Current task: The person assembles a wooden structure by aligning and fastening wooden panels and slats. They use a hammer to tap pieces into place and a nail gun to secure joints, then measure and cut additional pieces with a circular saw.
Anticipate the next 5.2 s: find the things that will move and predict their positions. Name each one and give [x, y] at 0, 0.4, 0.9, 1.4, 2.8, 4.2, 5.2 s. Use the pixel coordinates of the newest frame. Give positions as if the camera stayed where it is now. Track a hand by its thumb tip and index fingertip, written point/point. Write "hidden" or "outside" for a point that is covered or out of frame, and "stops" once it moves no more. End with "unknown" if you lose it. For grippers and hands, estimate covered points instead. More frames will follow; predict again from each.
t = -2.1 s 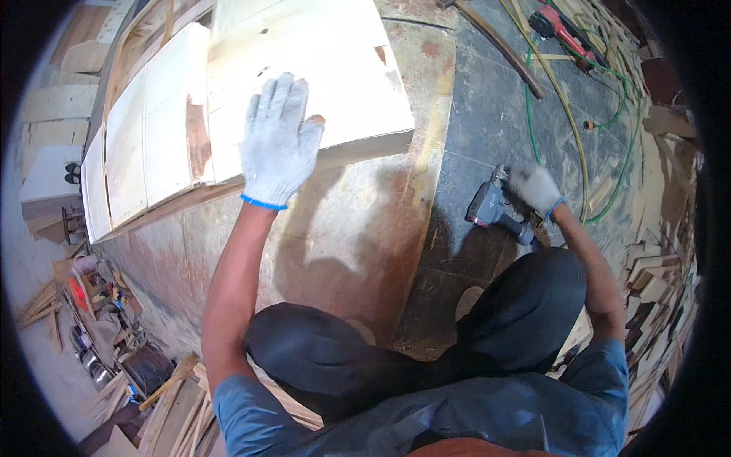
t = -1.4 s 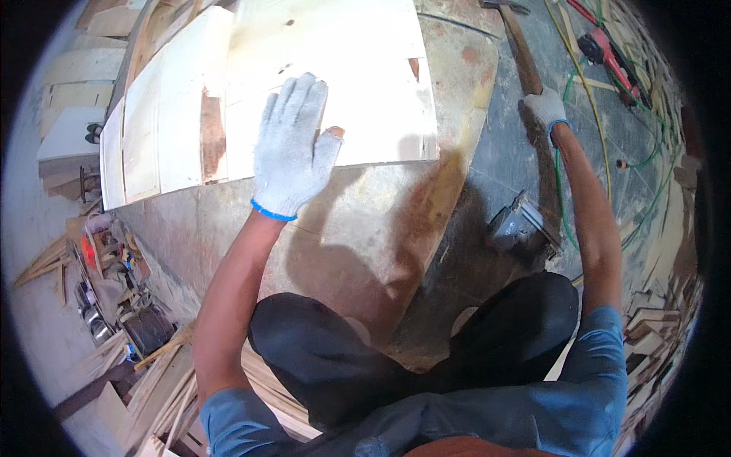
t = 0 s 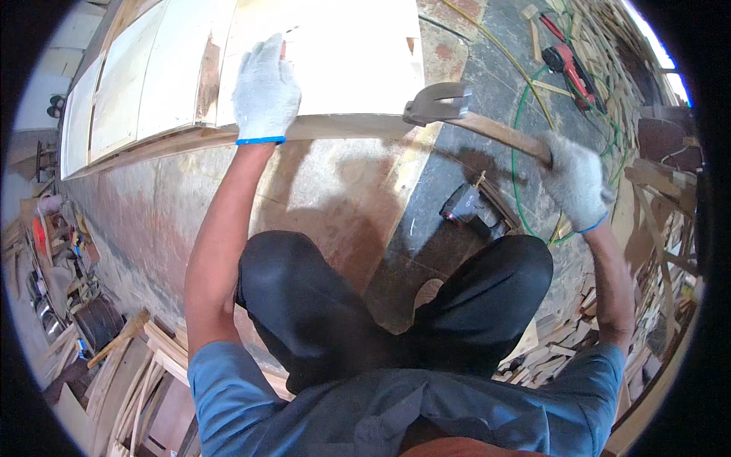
claw hammer with wooden handle: [485, 126] [494, 80] [483, 57] [521, 134] [541, 167] stops
gray pneumatic nail gun: [477, 210] [477, 210] [477, 210] [477, 210] [490, 54] [476, 209] hidden
plywood-clad wooden frame: [234, 63] [234, 63] [234, 63] [234, 63] [234, 63] [234, 63] [187, 50]
left hand: [285, 62]/[281, 38] [290, 53]/[284, 35] [284, 59]/[277, 44] [274, 64]/[270, 46] [287, 61]/[286, 43] [275, 57]/[270, 46] [212, 68]/[200, 56]
right hand: [539, 160]/[543, 142] [538, 136]/[542, 120] [513, 118]/[518, 103] [522, 174]/[528, 161] [491, 89]/[487, 80] [480, 187]/[482, 180] [409, 50]/[403, 52]

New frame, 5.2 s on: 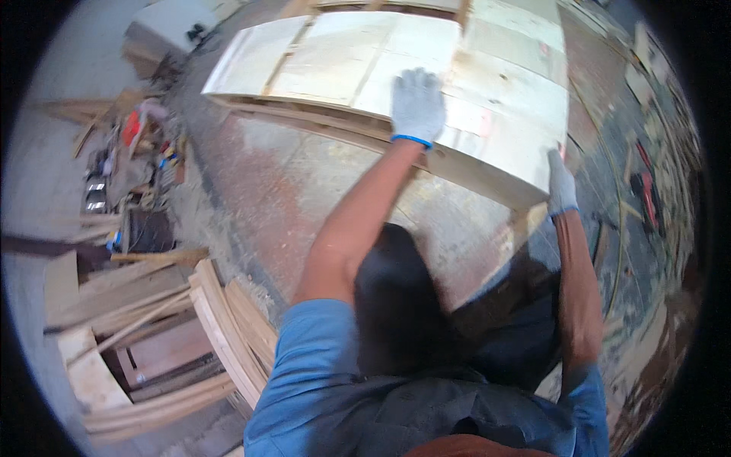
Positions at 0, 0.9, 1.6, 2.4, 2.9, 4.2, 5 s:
plywood-clad wooden frame: [423, 69] [423, 57] [421, 47] [415, 46] [410, 47] [405, 47] [396, 51]
left hand: [437, 94]/[431, 80] [344, 88]/[337, 75] [349, 90]/[338, 77] [350, 91]/[340, 78] [348, 90]/[341, 76] [349, 92]/[343, 77] [354, 92]/[347, 78]
right hand: [556, 149]/[549, 148] [452, 165]/[454, 178] [451, 166]/[447, 181] [456, 167]/[449, 183] [451, 166]/[448, 184] [455, 167]/[452, 184] [458, 169]/[456, 186]

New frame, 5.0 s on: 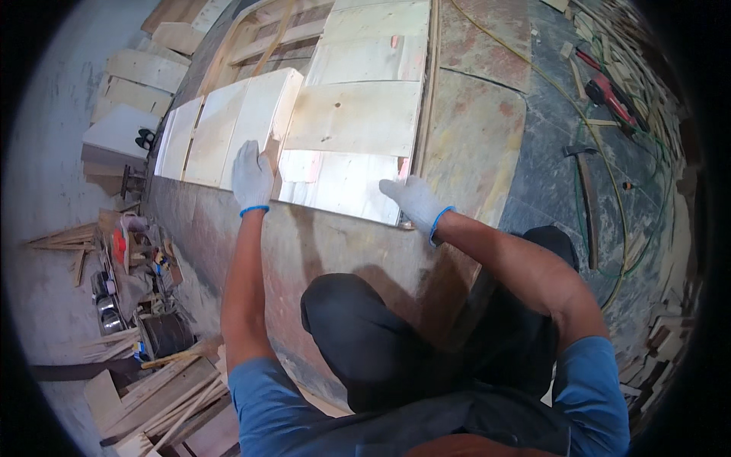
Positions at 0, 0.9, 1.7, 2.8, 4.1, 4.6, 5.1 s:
plywood-clad wooden frame: [303, 91] [310, 74] [322, 101] [322, 101] [355, 24] [321, 4] outside
left hand: [263, 156]/[254, 145] [382, 136]/[376, 117] [378, 140]/[360, 118] [409, 80]/[412, 90] [418, 16]/[417, 15] [410, 50]/[434, 63] unknown
right hand: [382, 185]/[393, 201] [387, 183]/[400, 197] [526, 249]/[523, 266] outside outside unknown

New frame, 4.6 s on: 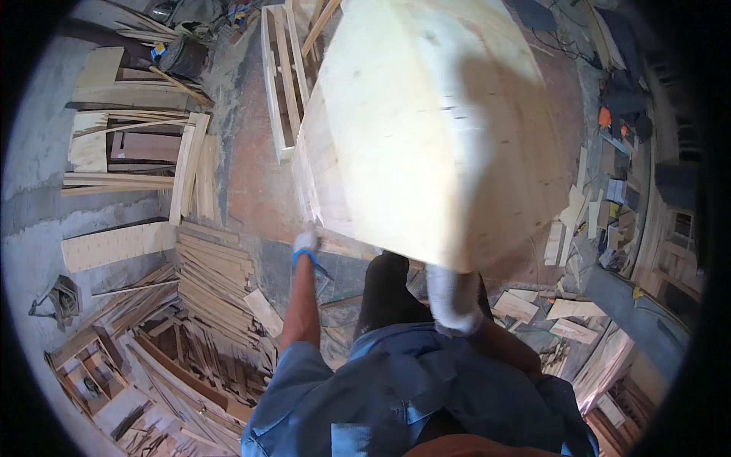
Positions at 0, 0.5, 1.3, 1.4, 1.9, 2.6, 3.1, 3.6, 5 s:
plywood-clad wooden frame: [417, 126] [342, 144] [259, 181] [255, 187] [253, 198] [393, 184] stops
left hand: [325, 218]/[332, 225] [213, 261]/[225, 225] [142, 238]/[143, 218] [139, 238]/[139, 217] [143, 245]/[144, 227] [323, 256]/[325, 252] [452, 231]/[448, 238] [472, 273]/[466, 271] [576, 189]/[575, 187]
right hand: [432, 253]/[441, 235] [431, 280]/[424, 267] [250, 224]/[233, 210] [232, 222]/[221, 208] [182, 240]/[161, 218] [305, 308]/[315, 303] [376, 306]/[376, 302] [490, 297]/[483, 301] [560, 225]/[554, 221]

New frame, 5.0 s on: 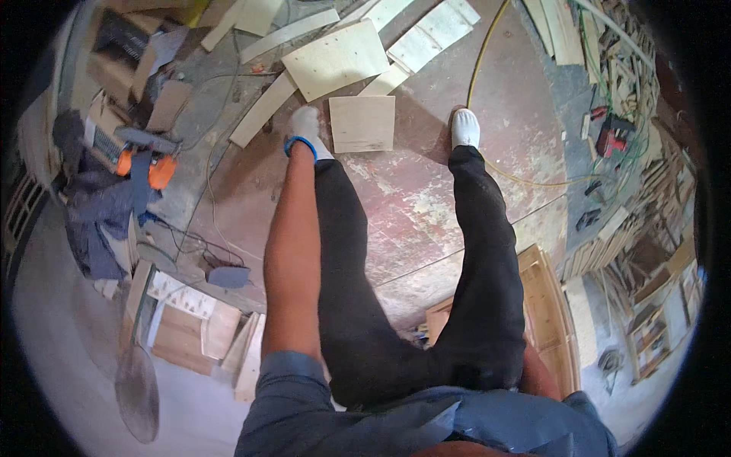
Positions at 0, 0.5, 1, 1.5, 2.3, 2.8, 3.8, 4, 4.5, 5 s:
small rectangular plywood board: [336, 59] [335, 60] [486, 145] [610, 307] [579, 358] [582, 366] stops
left hand: [313, 108]/[315, 112] [309, 96]/[311, 95] [375, 162]/[370, 149] [551, 268]/[547, 260] [573, 326]/[567, 324] [580, 336]/[574, 335] [570, 341]/[565, 340] [570, 340]/[565, 339] [570, 340]/[565, 337] [574, 343]/[575, 339]
right hand: [448, 142]/[447, 149] [433, 131]/[430, 139] [528, 226]/[517, 231] [595, 296]/[580, 286] [560, 357]/[554, 350] [565, 364]/[561, 360] stops

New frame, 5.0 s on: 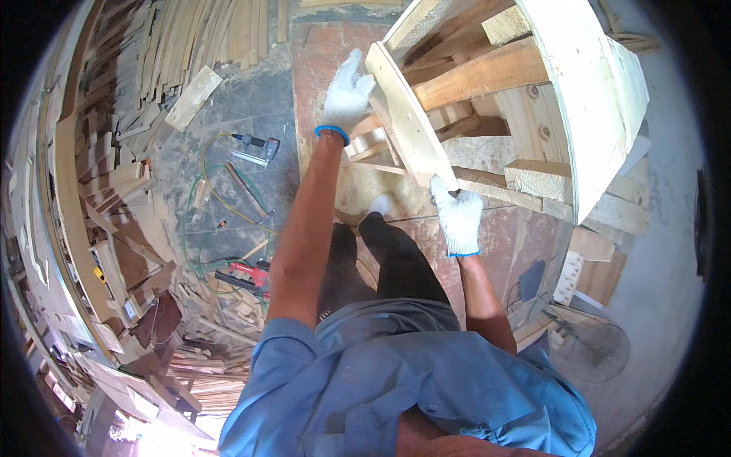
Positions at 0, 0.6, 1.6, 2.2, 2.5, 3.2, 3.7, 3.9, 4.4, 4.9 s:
small rectangular plywood board: [409, 118] [398, 121] [360, 128] [354, 167] [396, 152] [424, 130] [413, 114] stops
left hand: [368, 79]/[353, 57] [356, 75]/[360, 53] [319, 63]/[340, 63] [304, 117]/[320, 97] [351, 100]/[361, 76] [382, 74]/[383, 47] [376, 57]/[387, 35] [372, 56]/[379, 29] [371, 58]/[379, 26] [374, 61]/[378, 29]
right hand: [432, 182]/[439, 194] [424, 185]/[427, 176] [392, 228]/[413, 210] [389, 228]/[397, 220] [408, 228]/[416, 219] [438, 203]/[444, 198] [430, 188]/[437, 187] [429, 185]/[442, 186] [426, 183]/[434, 182] [431, 186]/[433, 185]

